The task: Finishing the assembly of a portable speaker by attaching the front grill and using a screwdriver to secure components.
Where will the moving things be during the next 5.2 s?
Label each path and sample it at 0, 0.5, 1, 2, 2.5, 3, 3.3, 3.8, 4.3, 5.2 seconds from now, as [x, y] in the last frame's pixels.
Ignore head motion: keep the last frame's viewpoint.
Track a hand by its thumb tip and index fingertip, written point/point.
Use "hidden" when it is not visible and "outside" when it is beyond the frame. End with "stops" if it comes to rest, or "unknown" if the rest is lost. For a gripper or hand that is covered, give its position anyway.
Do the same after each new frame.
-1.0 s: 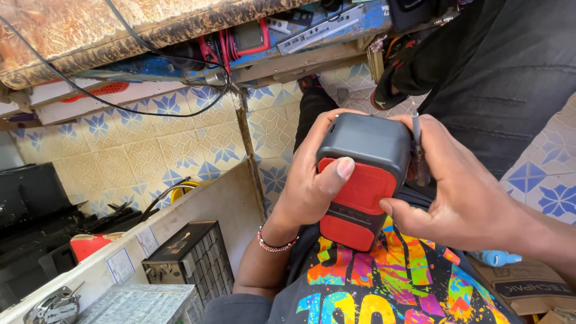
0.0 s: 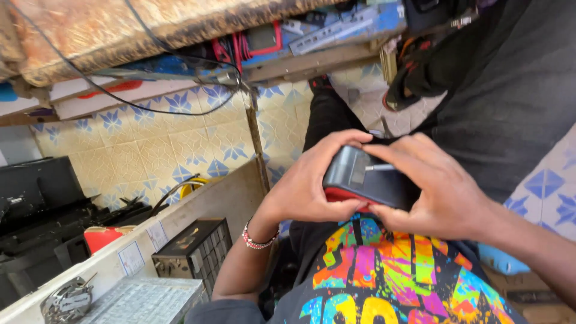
black and red portable speaker: [371, 183] [380, 188] [388, 179] [405, 162] [425, 156] [402, 169] [405, 172] [410, 172] [434, 183] [413, 186]
left hand: [361, 204]/[368, 139] [379, 206]/[377, 155] [380, 192]/[376, 134] [374, 166]/[357, 106] [284, 99]/[340, 79] [375, 158]/[373, 81] [392, 167]/[391, 91] [393, 154]/[388, 85] [441, 178]/[432, 94] [396, 177]/[413, 121]
right hand: [370, 207]/[367, 148] [382, 212]/[384, 163] [391, 196]/[382, 149] [430, 158]/[427, 114] [465, 133]/[445, 95] [442, 150]/[416, 119] [444, 157]/[421, 121] [448, 152]/[429, 131] [439, 153]/[464, 81] [444, 151]/[418, 120]

